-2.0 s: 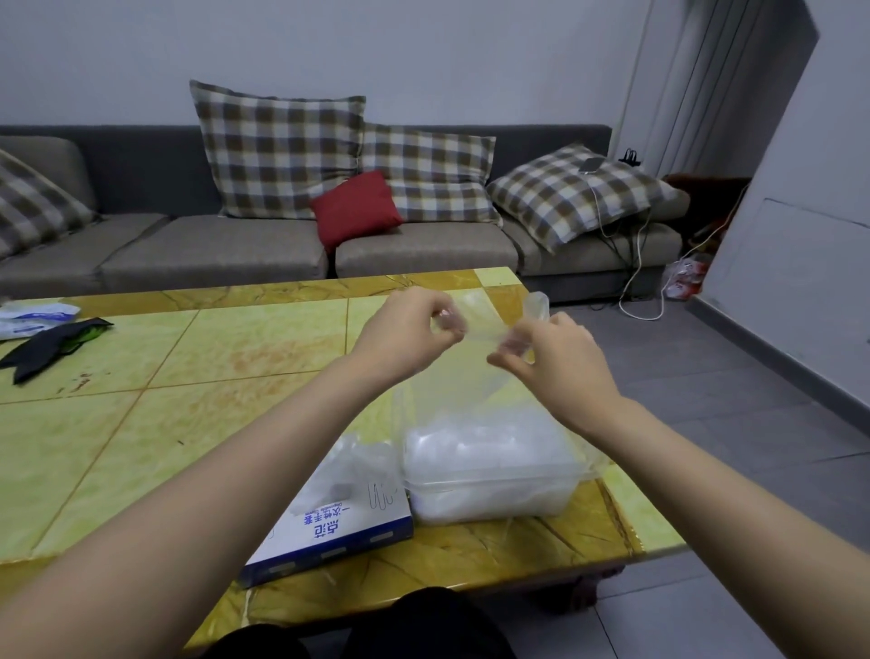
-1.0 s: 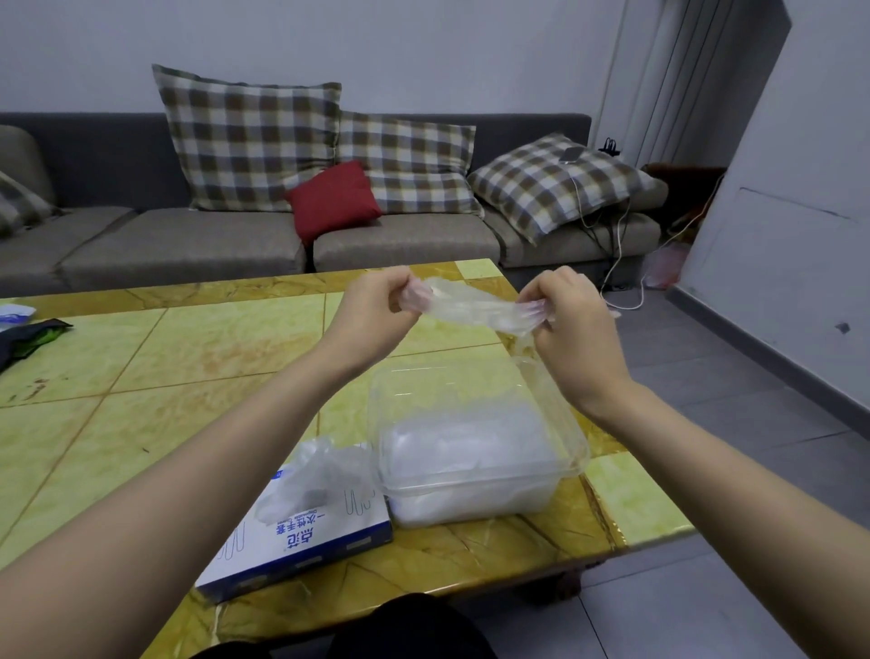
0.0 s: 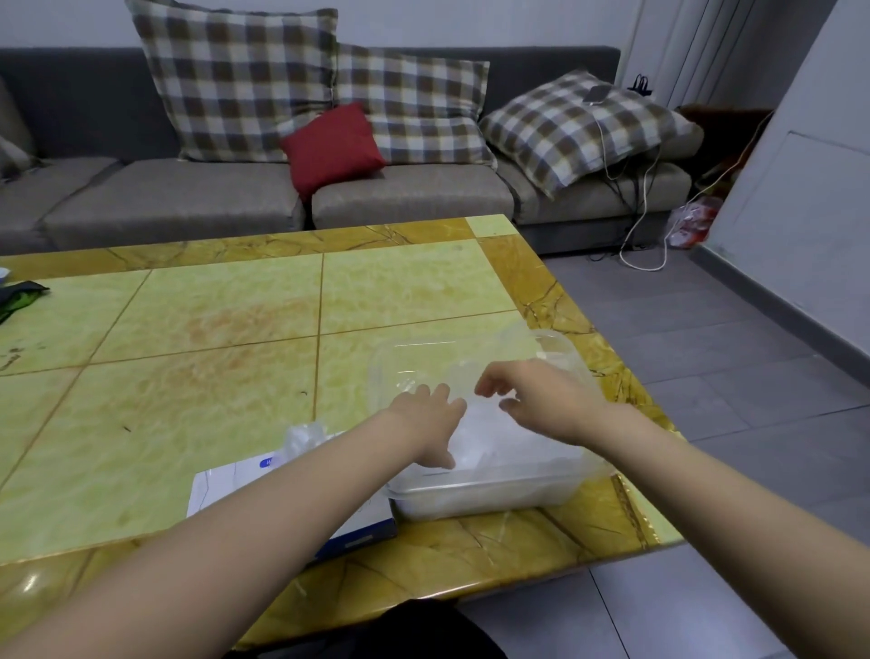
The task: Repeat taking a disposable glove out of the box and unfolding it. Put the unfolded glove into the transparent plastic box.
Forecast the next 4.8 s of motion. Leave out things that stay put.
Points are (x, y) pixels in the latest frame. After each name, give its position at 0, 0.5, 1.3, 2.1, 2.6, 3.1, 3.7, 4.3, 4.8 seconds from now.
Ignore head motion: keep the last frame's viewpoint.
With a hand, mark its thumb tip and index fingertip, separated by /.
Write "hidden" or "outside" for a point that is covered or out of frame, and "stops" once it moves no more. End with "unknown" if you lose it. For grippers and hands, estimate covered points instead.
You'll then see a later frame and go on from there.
white and blue glove box: (292, 500) (292, 500) (292, 500) (292, 500) (292, 500) (292, 500) (301, 518) (304, 525) (304, 525)
clear disposable glove: (487, 414) (476, 436) hidden hidden hidden hidden hidden hidden hidden
clear disposable glove: (304, 442) (304, 442) (313, 467) (317, 441) (316, 457) (305, 463) (360, 370) (422, 339) (432, 365)
left hand: (453, 453)/(459, 402) (418, 457)/(450, 419) (283, 439)/(316, 431) (270, 429)/(268, 442) (285, 426)/(283, 439) (304, 481)/(282, 446) (306, 519)/(300, 449) (418, 369)/(411, 357) (405, 322)/(414, 329)
right hand: (505, 392)/(473, 381) (519, 464)/(490, 409) (315, 465)/(317, 423) (357, 396)/(350, 392) (317, 424)/(309, 410) (328, 434)/(322, 443) (423, 320)/(419, 331) (424, 315)/(431, 288) (437, 334)/(458, 336)

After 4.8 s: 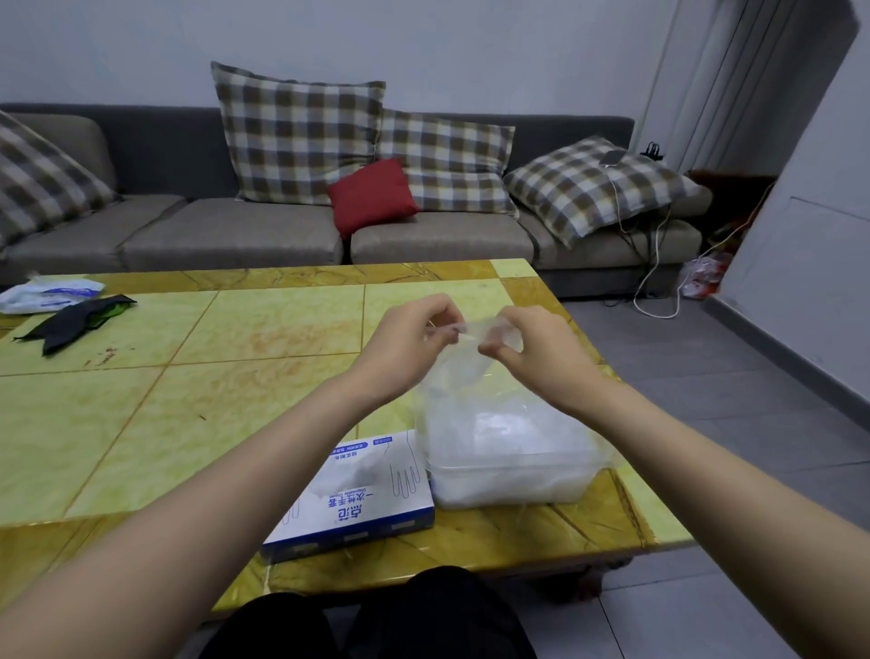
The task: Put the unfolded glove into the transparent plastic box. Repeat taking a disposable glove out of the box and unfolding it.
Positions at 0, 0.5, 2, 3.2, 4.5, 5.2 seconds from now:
clear disposable glove: (469, 367) (517, 329) (468, 358) (428, 371) (479, 367) (512, 324)
left hand: (453, 331)/(460, 334) (452, 378)/(415, 337) (428, 293)/(443, 284) (410, 323)/(426, 317) (472, 362)/(486, 360) (473, 289)/(481, 298)
right hand: (476, 341)/(492, 343) (551, 313)/(560, 324) (515, 339)/(515, 339) (482, 417)/(476, 405) (515, 370)/(504, 302) (579, 311)/(557, 305)

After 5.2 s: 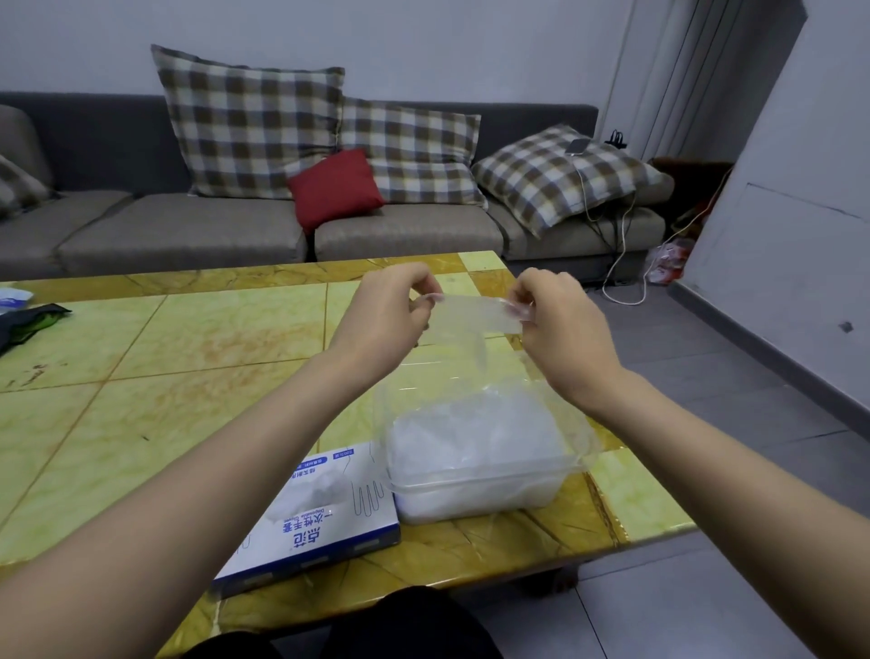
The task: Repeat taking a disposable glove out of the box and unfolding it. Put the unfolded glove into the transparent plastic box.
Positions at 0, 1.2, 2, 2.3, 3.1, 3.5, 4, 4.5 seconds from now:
clear disposable glove: (473, 326) (472, 409) (467, 437) hidden hidden hidden hidden hidden
left hand: (429, 290)/(438, 299) (444, 441)/(450, 408) (441, 447)/(436, 423) (389, 370)/(396, 355) (308, 544)/(305, 471) (309, 542)/(302, 462) (309, 543)/(299, 458) (313, 537)/(305, 470)
right hand: (543, 309)/(519, 304) (487, 427)/(470, 413) (488, 428)/(481, 417) (421, 371)/(407, 358) (316, 485)/(308, 475) (319, 468)/(319, 465) (311, 482)/(306, 480) (326, 467)/(314, 462)

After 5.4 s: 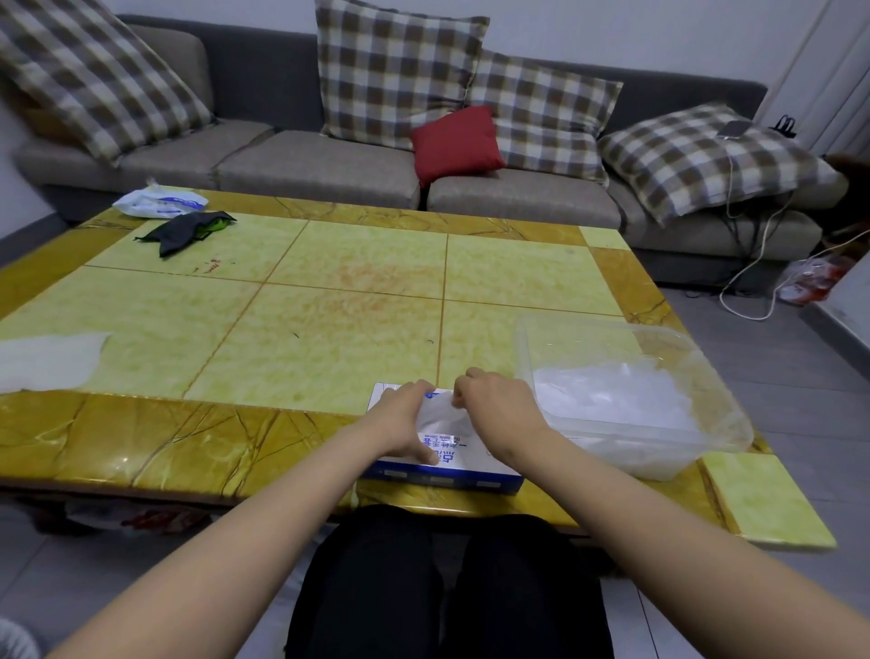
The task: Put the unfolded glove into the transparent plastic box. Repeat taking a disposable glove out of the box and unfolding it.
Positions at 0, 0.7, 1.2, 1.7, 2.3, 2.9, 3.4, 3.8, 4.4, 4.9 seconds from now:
clear disposable glove: (440, 414) (441, 416) (457, 408) (455, 403) (453, 396) (495, 365) (558, 367) (551, 378) (650, 274) (613, 357)
left hand: (439, 457)/(432, 384) (440, 449)/(432, 386) (440, 450)/(438, 382) (441, 373)/(440, 385) (466, 418)/(449, 386) (468, 430)/(453, 400) (550, 361)/(517, 292) (531, 308)/(558, 306) (569, 219)/(594, 209) (547, 345)/(570, 363)
right hand: (472, 398)/(455, 384) (456, 399)/(461, 397) (504, 367)/(486, 354) (503, 375)/(485, 353) (484, 372)/(471, 379) (559, 331)/(548, 341) (597, 303)/(595, 314) (585, 366)/(593, 357) (773, 244)/(734, 218) (661, 389)/(624, 390)

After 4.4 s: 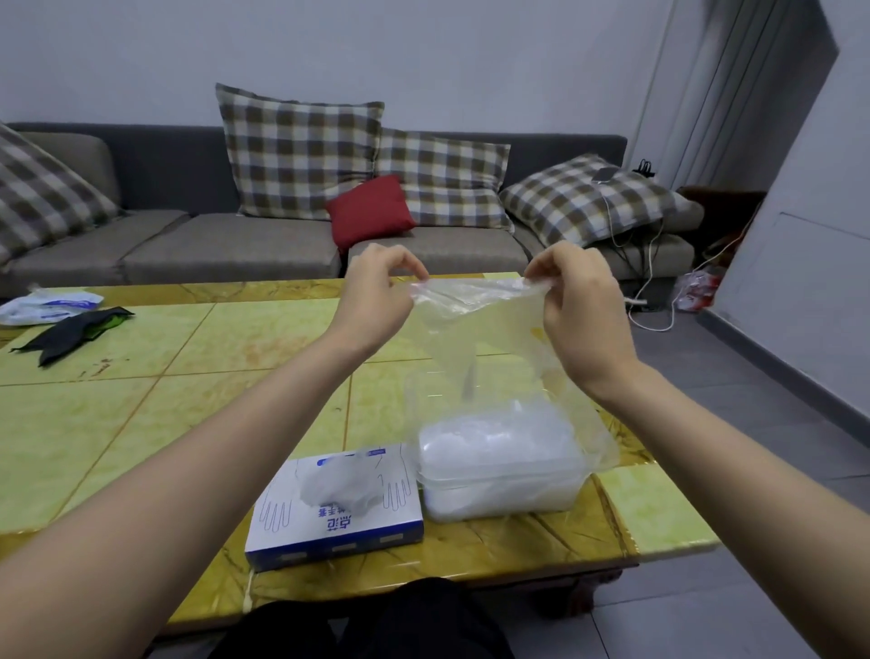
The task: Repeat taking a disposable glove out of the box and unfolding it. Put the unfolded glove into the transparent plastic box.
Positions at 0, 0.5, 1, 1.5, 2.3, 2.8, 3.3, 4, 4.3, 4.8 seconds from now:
white and blue glove box: (337, 505) (337, 505) (337, 505) (337, 505) (337, 505) (337, 505) (337, 505) (346, 515) (355, 501) (350, 505)
clear disposable glove: (483, 326) (491, 399) (497, 430) (491, 455) hidden hidden hidden hidden hidden hidden
clear disposable glove: (340, 482) (340, 482) (340, 482) (340, 482) (340, 482) (324, 486) (320, 483) (317, 476) (344, 462) (351, 475)
left hand: (408, 286)/(424, 276) (429, 398)/(454, 411) (474, 443)/(475, 414) (450, 473)/(469, 434) (343, 421)/(357, 415) (311, 470)/(312, 474) (318, 448)/(317, 462) (345, 492)/(329, 464) (352, 488)/(329, 463) (329, 463)/(330, 439)
right hand: (569, 288)/(533, 271) (538, 422)/(508, 429) (497, 420)/(482, 408) (516, 475)/(491, 430) (355, 447)/(355, 435) (356, 490)/(351, 464) (355, 483)/(353, 454) (336, 452)/(334, 456) (374, 413)/(372, 421) (368, 434)/(366, 433)

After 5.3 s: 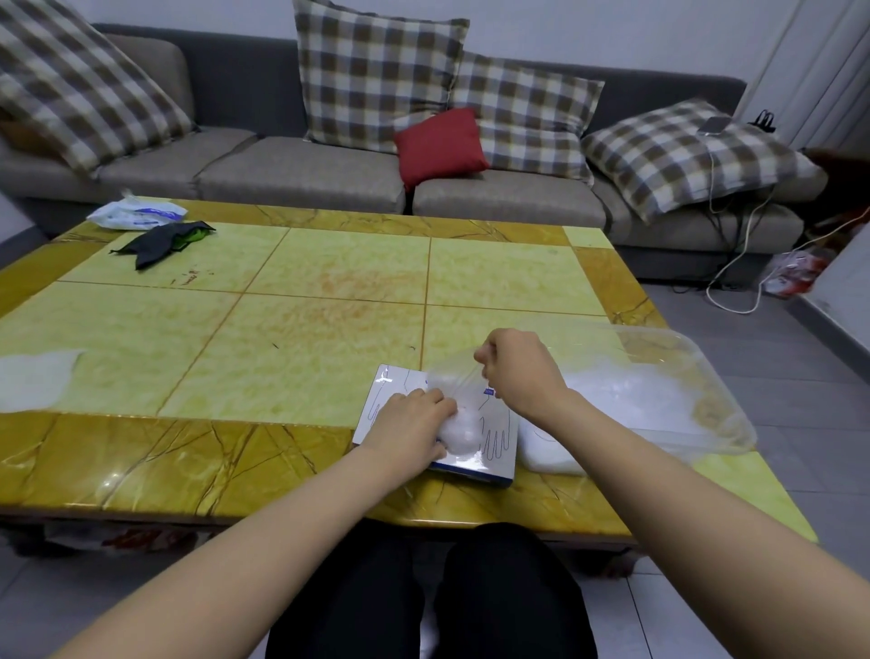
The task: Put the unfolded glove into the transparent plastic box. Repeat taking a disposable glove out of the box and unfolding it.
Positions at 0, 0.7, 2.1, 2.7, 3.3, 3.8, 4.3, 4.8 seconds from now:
white and blue glove box: (438, 425) (438, 422) (450, 426) (460, 452) stops
clear disposable glove: (459, 401) (487, 366) (517, 326) (538, 336) (628, 406) (664, 397) (681, 378) (676, 340)
left hand: (442, 433)/(454, 401) (444, 438)/(456, 402) (530, 333)/(501, 323) (499, 407)/(484, 365) (560, 344)/(563, 347) (589, 322)/(583, 312) (612, 326)/(612, 323) (582, 364)/(592, 364)
right hand: (496, 354)/(494, 373) (548, 307)/(531, 314) (532, 341)/(515, 355) (566, 320)/(568, 342) (633, 351)/(621, 338) (699, 331)/(690, 339) (678, 325)/(670, 321) (679, 367)/(648, 376)

